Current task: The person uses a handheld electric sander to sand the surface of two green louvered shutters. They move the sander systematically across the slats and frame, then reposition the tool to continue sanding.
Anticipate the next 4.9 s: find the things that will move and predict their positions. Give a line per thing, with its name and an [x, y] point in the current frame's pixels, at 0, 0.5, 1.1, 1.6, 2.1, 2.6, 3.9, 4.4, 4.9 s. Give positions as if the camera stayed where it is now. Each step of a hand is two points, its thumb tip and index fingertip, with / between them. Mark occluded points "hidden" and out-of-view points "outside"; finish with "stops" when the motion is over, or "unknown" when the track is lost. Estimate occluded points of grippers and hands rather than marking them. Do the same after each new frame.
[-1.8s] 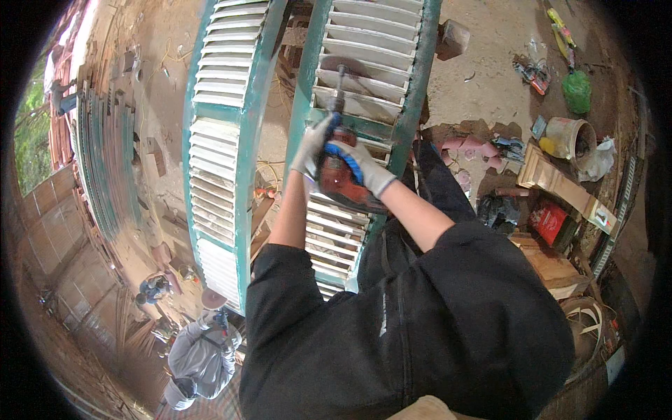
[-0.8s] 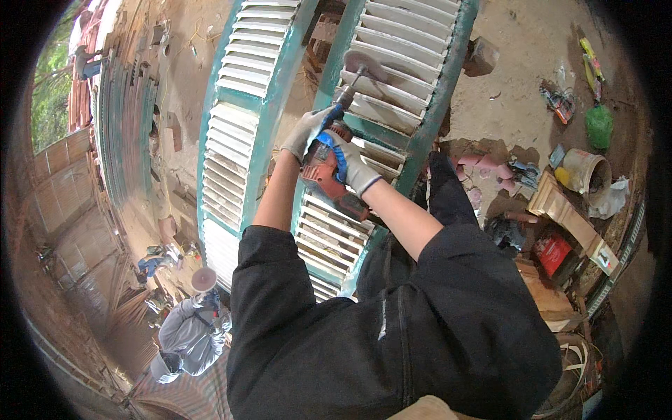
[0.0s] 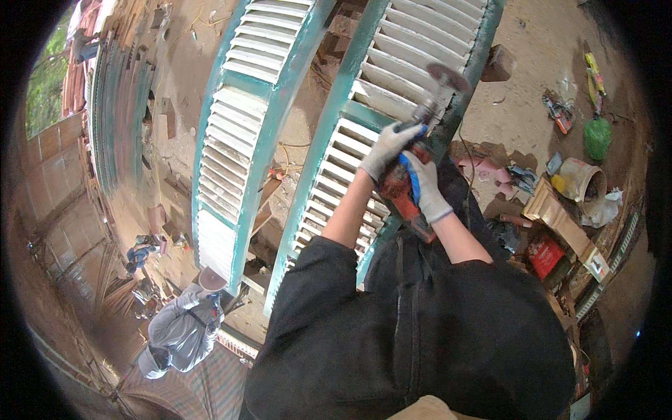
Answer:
orange electric drill with sanding disc: [402, 168] [373, 172] [367, 173] [363, 167] [447, 202] [451, 209] [406, 192] [375, 178] [372, 172]
left hand: [416, 129]/[416, 131] [382, 133]/[384, 133] [372, 133]/[375, 129] [371, 128]/[376, 122] [433, 181]/[418, 169] [437, 204]/[404, 181] [415, 158]/[416, 154] [381, 143]/[389, 135] [378, 134]/[378, 136]
right hand: [401, 152]/[400, 148] [369, 155]/[370, 155] [360, 156]/[363, 155] [361, 150]/[363, 145] [457, 184]/[448, 175] [456, 192]/[444, 185] [410, 178]/[403, 168] [371, 156]/[370, 153] [374, 157]/[372, 154]

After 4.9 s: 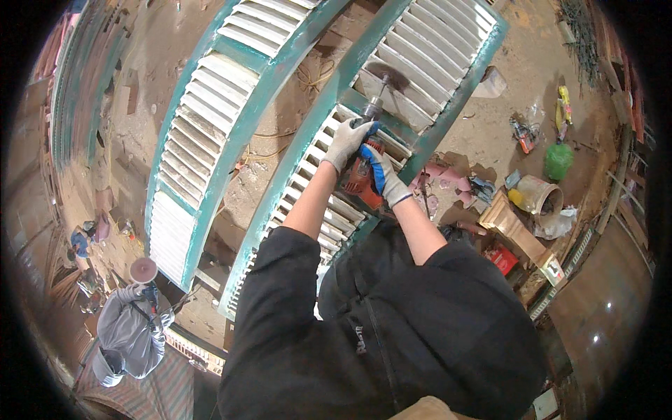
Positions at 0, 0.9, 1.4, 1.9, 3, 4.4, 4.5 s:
orange electric drill with sanding disc: [360, 163] [360, 168] [399, 180] [368, 175] [347, 176] [400, 205] [400, 205]
left hand: [372, 125]/[369, 128] [378, 134]/[369, 134] [425, 151]/[407, 147] [389, 143]/[380, 141] [365, 141]/[353, 142] [407, 170]/[400, 178] [408, 168]/[401, 175]
right hand: [367, 147]/[363, 145] [367, 154]/[357, 150] [410, 167]/[401, 159] [372, 164]/[368, 157] [349, 158]/[343, 156] [398, 195]/[394, 193] [400, 192]/[397, 190]

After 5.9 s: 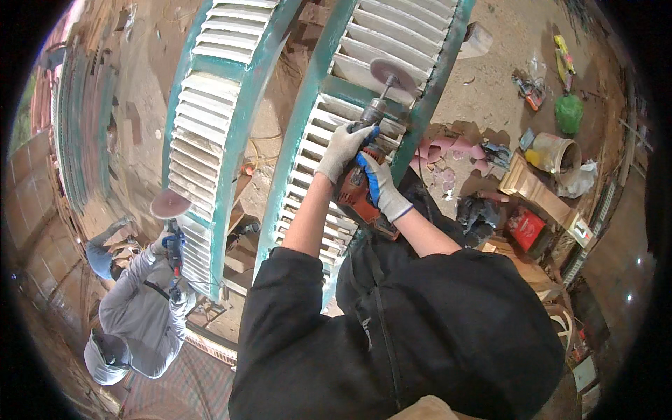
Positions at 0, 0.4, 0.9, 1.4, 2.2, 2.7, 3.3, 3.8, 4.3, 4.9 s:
orange electric drill with sanding disc: [358, 170] [350, 171] [354, 182] [326, 194] [315, 192] [312, 192] [361, 209] [366, 209] [327, 192] [342, 206]
left hand: [367, 128]/[367, 129] [366, 128]/[367, 132] [369, 137]/[366, 136] [333, 155]/[329, 151] [332, 154]/[328, 152] [321, 153]/[314, 155] [372, 180]/[362, 180] [378, 175]/[369, 175] [333, 153]/[331, 152] [351, 171]/[345, 173]
right hand: [357, 149]/[354, 146] [352, 149]/[349, 147] [356, 157]/[350, 156] [324, 178]/[324, 173] [319, 175]/[315, 175] [311, 168]/[304, 167] [363, 195]/[358, 192] [370, 194]/[366, 188] [327, 174]/[325, 174] [340, 190]/[338, 186]

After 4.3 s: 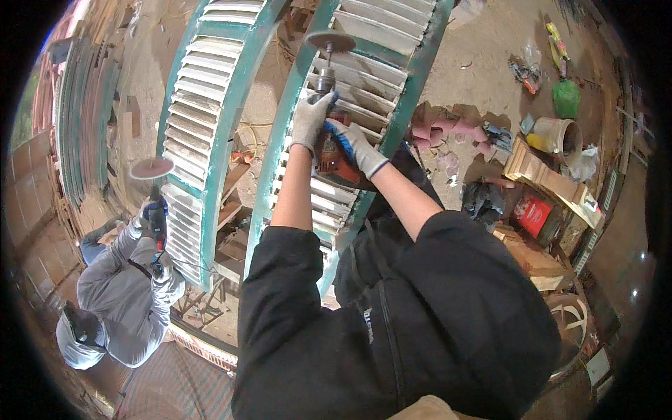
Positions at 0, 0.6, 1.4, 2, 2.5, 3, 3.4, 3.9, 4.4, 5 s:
orange electric drill with sanding disc: [329, 143] [344, 161] [314, 170] [308, 162] [368, 179] [379, 182] [344, 159] [335, 162] [343, 167] [313, 159]
left hand: [335, 98]/[332, 102] [353, 119]/[347, 125] [330, 128]/[327, 130] [319, 114]/[312, 117] [372, 140]/[361, 145] [383, 145]/[392, 145] [353, 116]/[358, 124] [342, 118]/[350, 123] [351, 123]/[359, 128] [311, 111]/[321, 114]
right hand: [328, 122]/[326, 125] [343, 141]/[340, 141] [313, 151]/[312, 153] [313, 132]/[308, 134] [368, 163]/[361, 162] [387, 164]/[378, 163] [351, 136]/[341, 137] [341, 143]/[333, 148] [347, 148]/[343, 149] [312, 135]/[307, 137]

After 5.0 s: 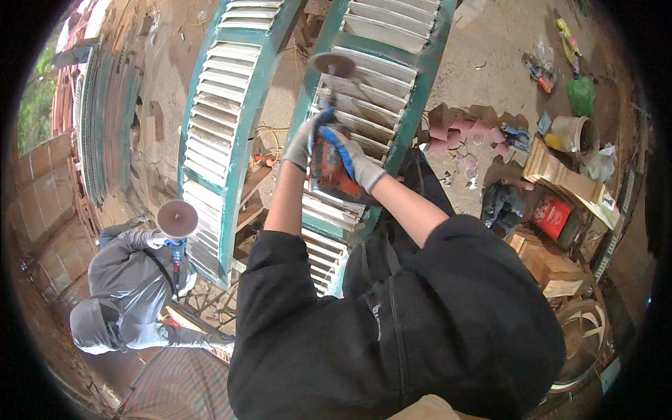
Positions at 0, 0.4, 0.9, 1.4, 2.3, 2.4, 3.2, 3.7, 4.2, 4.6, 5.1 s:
orange electric drill with sanding disc: [329, 155] [358, 171] [340, 167] [329, 172] [364, 185] [362, 184] [310, 171] [343, 179] [378, 193] [371, 174] [343, 191]
left hand: [326, 110]/[336, 113] [370, 132]/[375, 137] [348, 124]/[357, 130] [331, 127]/[339, 130] [379, 147]/[385, 150] [374, 145]/[381, 147] [317, 125]/[326, 128] [340, 138]/[349, 141] [382, 155]/[392, 155] [372, 133]/[381, 133] [346, 152]/[355, 154]
right hand: [327, 131]/[323, 134] [364, 150]/[359, 150] [341, 148]/[344, 151] [329, 150]/[331, 152] [372, 166]/[368, 164] [368, 166]/[364, 164] [309, 151]/[312, 153] [341, 159]/[340, 166] [383, 175]/[378, 172] [377, 153]/[369, 152] [343, 171]/[340, 170]

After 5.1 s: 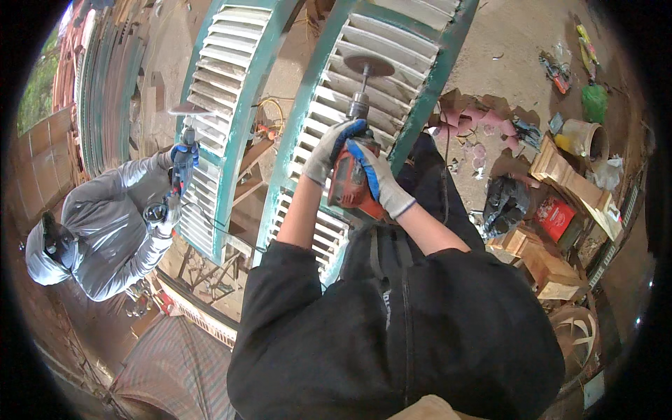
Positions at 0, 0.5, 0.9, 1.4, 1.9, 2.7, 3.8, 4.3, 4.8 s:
orange electric drill with sanding disc: [352, 165] [361, 171] [346, 162] [326, 163] [313, 153] [385, 182] [333, 162] [360, 166] [332, 169]
left hand: [358, 124]/[367, 127] [376, 133]/[383, 135] [357, 121]/[368, 124] [338, 122]/[347, 128] [329, 113]/[340, 113] [391, 144]/[393, 149] [345, 120]/[353, 124] [374, 131]/[380, 130] [336, 133]/[342, 132]
right hand: [354, 143]/[349, 143] [366, 149]/[363, 148] [350, 140]/[347, 141] [331, 140]/[330, 149] [319, 128]/[320, 134] [388, 165]/[378, 164] [339, 136]/[332, 136] [372, 146]/[370, 144] [336, 152]/[335, 155]

